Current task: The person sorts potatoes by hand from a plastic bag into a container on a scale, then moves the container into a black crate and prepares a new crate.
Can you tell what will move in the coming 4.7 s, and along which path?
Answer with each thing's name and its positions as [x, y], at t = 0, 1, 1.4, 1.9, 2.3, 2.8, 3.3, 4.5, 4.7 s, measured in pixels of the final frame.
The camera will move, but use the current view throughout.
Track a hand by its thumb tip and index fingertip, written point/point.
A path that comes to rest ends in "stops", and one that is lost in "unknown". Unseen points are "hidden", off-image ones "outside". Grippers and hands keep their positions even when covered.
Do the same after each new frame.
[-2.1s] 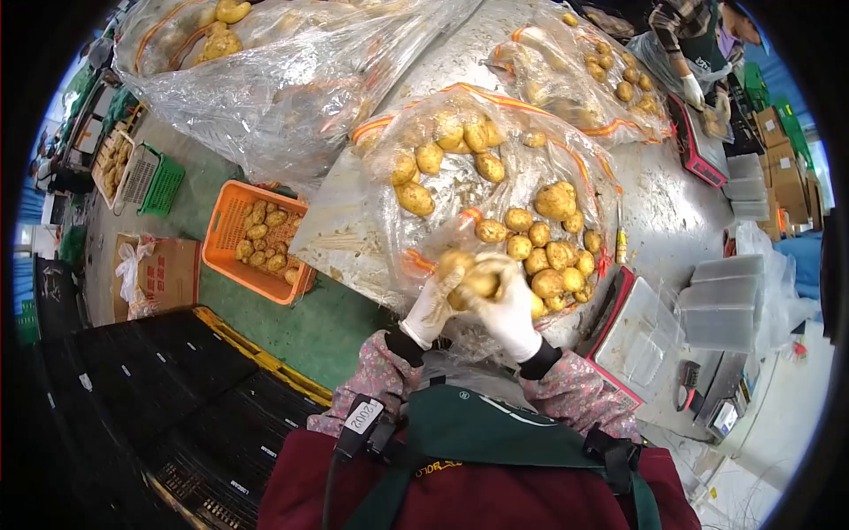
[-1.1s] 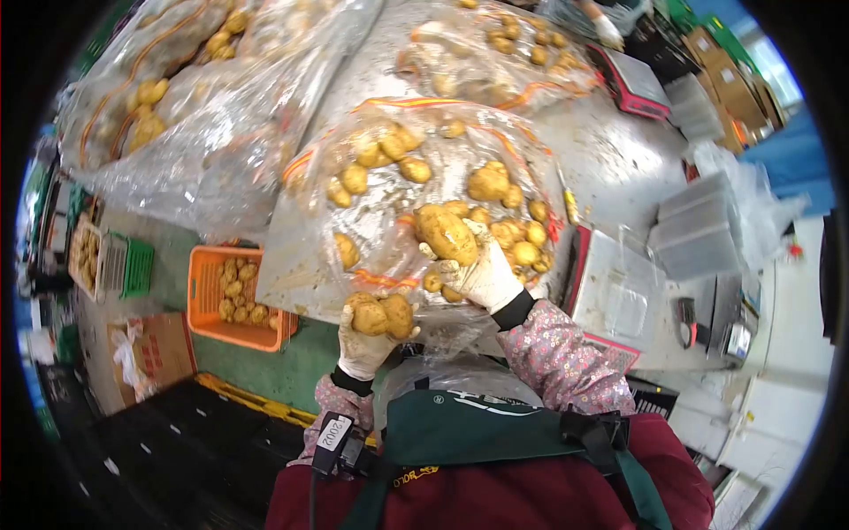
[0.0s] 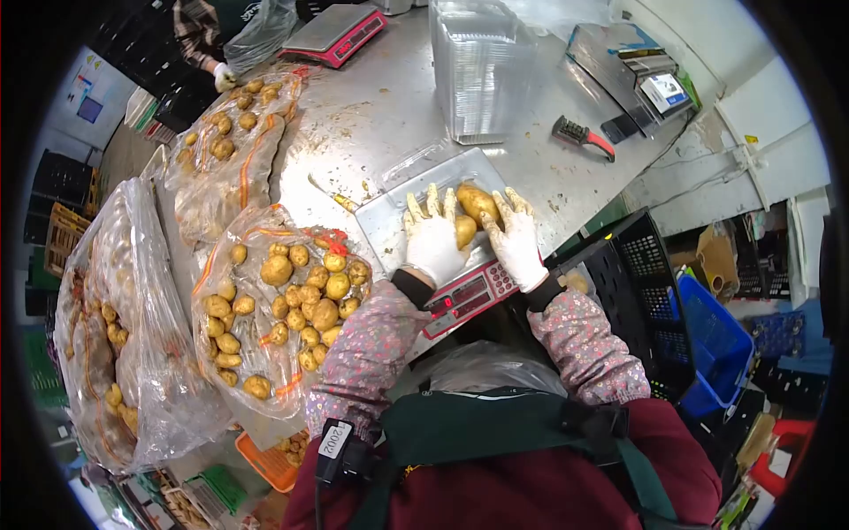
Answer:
clear plastic clamshell container: [454, 212] [453, 216] [453, 216] [446, 241] [542, 297] [613, 399] [600, 396] hidden hidden
clear plastic clamshell container: hidden hidden hidden hidden hidden hidden outside [418, 228] [403, 221]
large oblong potato: [478, 204] [481, 211] [481, 211] [488, 257] [560, 328] [611, 404] [595, 401] hidden hidden
pair of medium potatoes: [459, 231] [440, 218] [440, 218] [440, 218] [565, 279] [629, 387] [615, 385] hidden hidden
left hand: [466, 244]/[446, 193] [399, 203]/[401, 183] [416, 255]/[415, 249] [400, 242]/[404, 230] [555, 236]/[557, 224] [442, 37]/[447, 31] outside [278, 374]/[262, 366] [267, 383]/[245, 380]
right hand: [488, 218]/[499, 195] [512, 227]/[505, 223] [511, 237]/[507, 229] [523, 278]/[511, 276] [599, 299]/[580, 288] [629, 400]/[625, 397] [616, 403]/[615, 408] [484, 202]/[472, 176] [386, 264]/[369, 244]

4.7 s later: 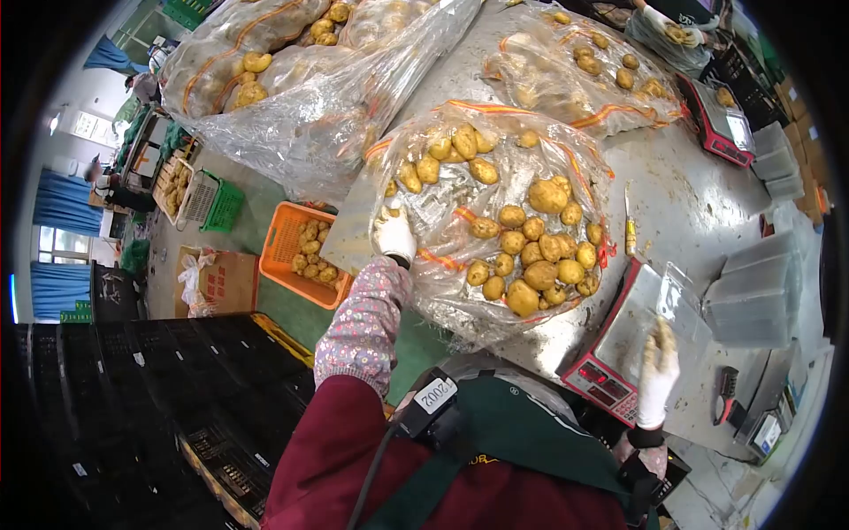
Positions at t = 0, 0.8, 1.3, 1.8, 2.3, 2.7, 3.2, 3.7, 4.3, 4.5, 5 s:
clear plastic clamshell container: [667, 325] [659, 347] stops
brown oval potato: [390, 212] [519, 271] [531, 305] [537, 323] [547, 353] [560, 340] [582, 387] hidden hidden hidden [632, 411]
long yellow potato: [439, 144] [439, 144] [449, 134] [459, 123] [461, 167] [491, 213] [552, 267] [552, 283] [541, 286] [549, 296] [597, 316]
small round potato: hidden hidden hidden hidden [551, 313] [581, 335] [596, 347] [584, 332] [617, 344] [630, 348] [670, 362]
left hand: [416, 236]/[403, 209] [505, 247]/[511, 230] [486, 147]/[461, 115] [477, 158]/[472, 125] [450, 170]/[465, 164] [476, 215]/[502, 209] [558, 292]/[566, 271] [547, 278]/[568, 277] [542, 249]/[570, 264] [552, 259]/[576, 274] [613, 304]/[619, 288]
right hand: [651, 344]/[662, 322] [538, 253]/[513, 251] [551, 288]/[537, 279] [560, 308]/[542, 301] [569, 339]/[551, 328] [569, 329]/[559, 317] [584, 360]/[586, 351] [555, 334]/[558, 332] [551, 341]/[561, 334] [548, 337]/[554, 333] [660, 371]/[684, 350]

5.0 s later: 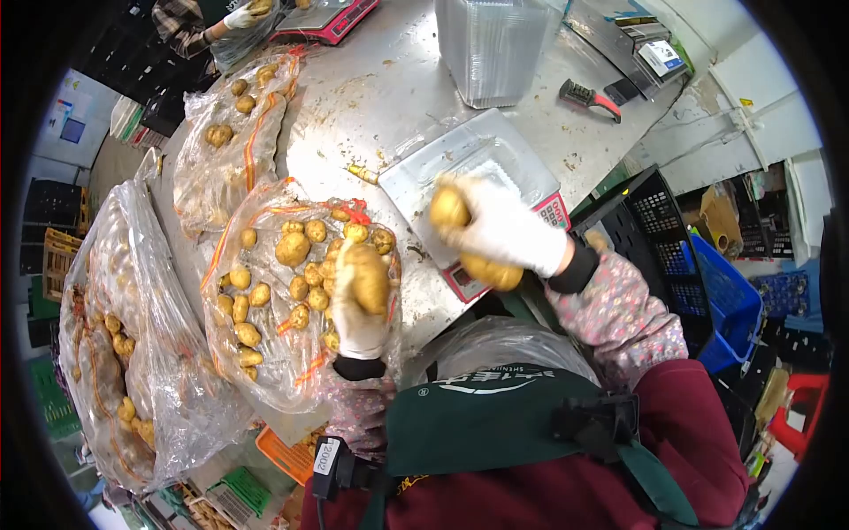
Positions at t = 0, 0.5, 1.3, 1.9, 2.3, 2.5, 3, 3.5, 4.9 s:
clear plastic clamshell container: [484, 179] [484, 179] [484, 179] [484, 179] [484, 179] [482, 182] [487, 191] [502, 195] hidden
brown oval potato: [491, 270] [498, 196] [506, 199] [509, 198] [509, 198] [511, 197] [515, 195] [509, 218] hidden
long yellow potato: [367, 278] [457, 194] [471, 196] [474, 197] [474, 197] [474, 197] [466, 199] [461, 177] hidden
small round potato: [448, 208] [475, 183] [489, 162] [492, 165] [492, 165] [491, 167] [488, 169] [498, 176] hidden
left hand: [351, 266]/[353, 241] [472, 197]/[431, 175] [491, 211]/[453, 169] [461, 201]/[435, 175] [403, 168]/[390, 162] [403, 141]/[423, 132] [459, 237]/[455, 232] [458, 192]/[460, 185] [539, 155]/[530, 158]
right hand: [448, 228]/[443, 184] [492, 197]/[471, 163] [488, 174]/[490, 145] [506, 162]/[505, 128] [509, 165]/[500, 141] [499, 177]/[483, 158] [557, 201]/[548, 197] [596, 222]/[581, 218] [656, 231]/[652, 227]

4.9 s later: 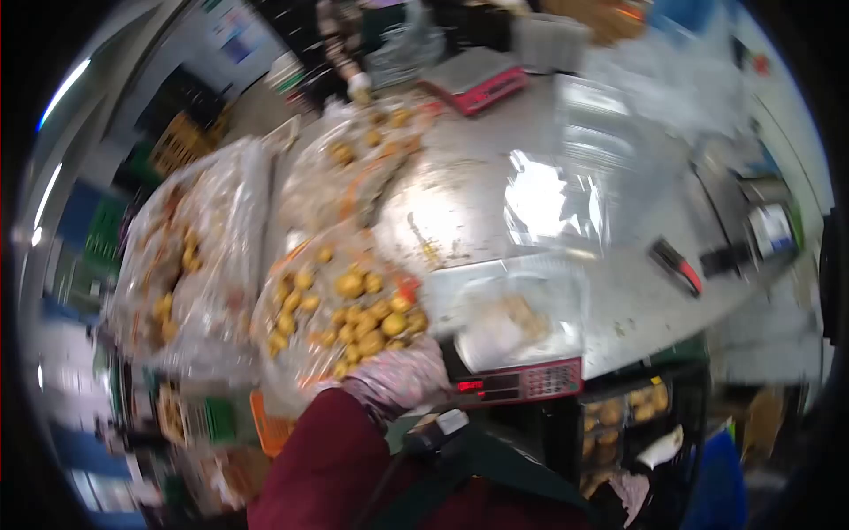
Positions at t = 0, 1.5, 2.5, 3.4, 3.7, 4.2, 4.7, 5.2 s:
clear potato bag with orange stripes: [338, 311] [300, 322] [333, 327] stops
large smooth yellow potato: hidden [277, 294] [294, 293] [333, 317] [335, 333] [355, 372] [399, 384] [540, 337]
plump brown potato: hidden [258, 299] [262, 319] [332, 349] stops
round rough potato: hidden hidden [278, 295] [278, 295] [278, 295] [284, 290] [292, 326] [503, 311]
oval yellow potato: hidden [264, 323] hidden [297, 322] [286, 315] [298, 316] [305, 364] [507, 359]
left hand: [543, 330]/[535, 329] [234, 306]/[231, 298] [257, 325]/[239, 312] [292, 323]/[283, 321] [282, 311]/[277, 311] [292, 292]/[288, 281] [271, 330]/[295, 319] [507, 323]/[494, 293]
right hand: [675, 425]/[675, 419] [266, 278]/[269, 273] [269, 310]/[271, 295] [303, 293]/[296, 304] [309, 306]/[301, 315] [335, 341]/[327, 351] [371, 360]/[363, 364] [546, 322]/[560, 317]

